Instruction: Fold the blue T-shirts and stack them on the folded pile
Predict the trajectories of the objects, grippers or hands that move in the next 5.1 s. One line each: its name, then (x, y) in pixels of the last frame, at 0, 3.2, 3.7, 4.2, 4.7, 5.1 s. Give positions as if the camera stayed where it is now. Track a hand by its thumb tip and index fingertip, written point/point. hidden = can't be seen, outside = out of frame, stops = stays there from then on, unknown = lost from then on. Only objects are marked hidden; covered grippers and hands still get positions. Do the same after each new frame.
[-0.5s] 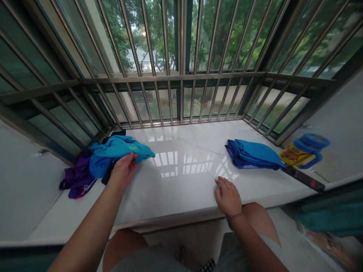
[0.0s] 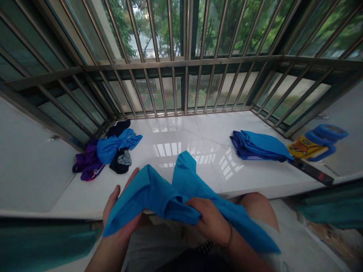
turquoise T-shirt with white print: (180, 195) hidden (197, 245) (189, 211) (183, 166) (184, 168)

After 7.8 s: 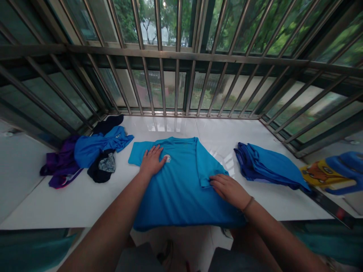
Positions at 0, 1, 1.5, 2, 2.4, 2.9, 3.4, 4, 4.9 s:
left hand: (166, 156)/(163, 148) (166, 156)/(164, 148) (137, 151)/(134, 155) (150, 184)/(151, 175) (139, 178)/(143, 165) (145, 173)/(145, 165) (146, 174)/(145, 167) (139, 170)/(147, 166) (139, 170)/(145, 168)
right hand: (214, 187)/(209, 185) (190, 147)/(194, 139) (190, 147)/(194, 139) (190, 148)/(194, 139) (182, 149)/(183, 144) (158, 177)/(159, 166) (163, 163)/(162, 164) (159, 185)/(161, 185) (173, 139)/(171, 137)

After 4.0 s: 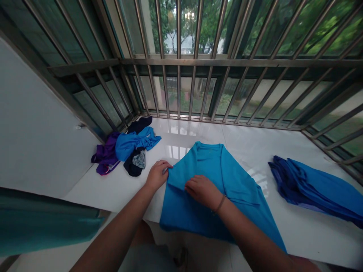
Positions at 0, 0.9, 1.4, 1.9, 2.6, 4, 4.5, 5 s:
turquoise T-shirt with white print: (214, 193) (207, 191) (205, 192) (205, 192) (205, 191) (210, 189) stops
right hand: (185, 188)/(187, 189) (197, 143)/(195, 141) (192, 145)/(191, 140) (196, 141)/(194, 140) (193, 143)/(192, 142) (189, 187)/(189, 182) (172, 178)/(172, 178) (177, 166)/(179, 165)

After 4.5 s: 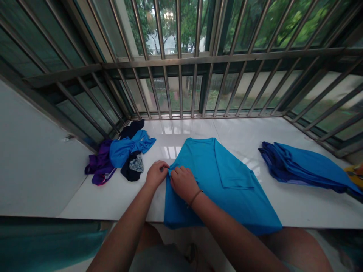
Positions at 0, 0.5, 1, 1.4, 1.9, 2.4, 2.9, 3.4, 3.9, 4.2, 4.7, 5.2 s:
left hand: (165, 169)/(168, 169) (169, 166)/(168, 168) (167, 164)/(166, 168) (165, 163)/(165, 164) (166, 163)/(164, 166) (212, 180)/(212, 180) (244, 180)/(243, 180) (248, 180)/(249, 180) (254, 189)/(249, 186) (254, 190)/(249, 187) (196, 141)/(197, 142) (191, 139)/(190, 140)
right hand: (172, 177)/(172, 177) (176, 164)/(177, 163) (189, 137)/(191, 139) (186, 140)/(190, 136) (241, 184)/(235, 177) (248, 173)/(245, 168) (251, 169)/(249, 166) (253, 168)/(249, 168) (259, 169)/(252, 167) (252, 169)/(251, 168) (243, 154)/(243, 156) (215, 138)/(216, 139)

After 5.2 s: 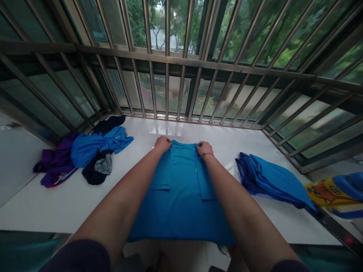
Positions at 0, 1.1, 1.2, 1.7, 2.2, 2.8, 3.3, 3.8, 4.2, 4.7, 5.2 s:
turquoise T-shirt with white print: (183, 190) (183, 202) (183, 202) (184, 195) (181, 208) (181, 211) (182, 209) (182, 209) (183, 210) (182, 212) (180, 210)
left hand: (171, 143)/(170, 143) (149, 177)/(152, 175) (158, 169)/(159, 167) (166, 156)/(165, 155) (144, 225)/(153, 219) (135, 190)/(130, 192) (135, 198)/(129, 201) (141, 175)/(141, 174) (132, 184)/(130, 182) (123, 220)/(121, 218) (139, 187)/(134, 192)
right hand: (196, 144)/(197, 144) (221, 190)/(218, 189) (219, 179)/(217, 178) (206, 159)/(206, 156) (219, 232)/(208, 225) (229, 203)/(231, 202) (230, 193)/(228, 197) (226, 183)/(225, 186) (240, 199)/(241, 202) (229, 240)/(229, 234) (230, 200)/(230, 205)

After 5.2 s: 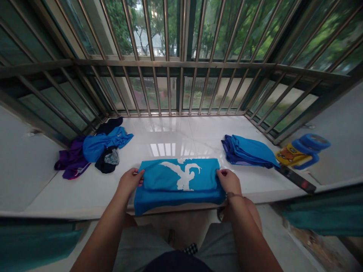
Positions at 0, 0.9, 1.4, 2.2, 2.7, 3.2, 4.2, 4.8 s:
turquoise T-shirt with white print: (180, 183) (182, 182) (181, 182) (179, 175) (178, 175) (177, 175) (187, 173) (169, 175)
left hand: (145, 170)/(142, 173) (140, 177)/(135, 175) (145, 208)/(144, 212) (149, 185)/(151, 179) (144, 177)/(141, 170) (140, 172)/(140, 179) (148, 174)/(148, 173) (144, 169)/(147, 176)
right hand: (218, 170)/(218, 174) (221, 170)/(221, 169) (219, 201)/(220, 204) (213, 177)/(216, 172) (209, 172)/(216, 168) (214, 169)/(216, 172) (221, 158)/(224, 157) (146, 174)/(144, 171)

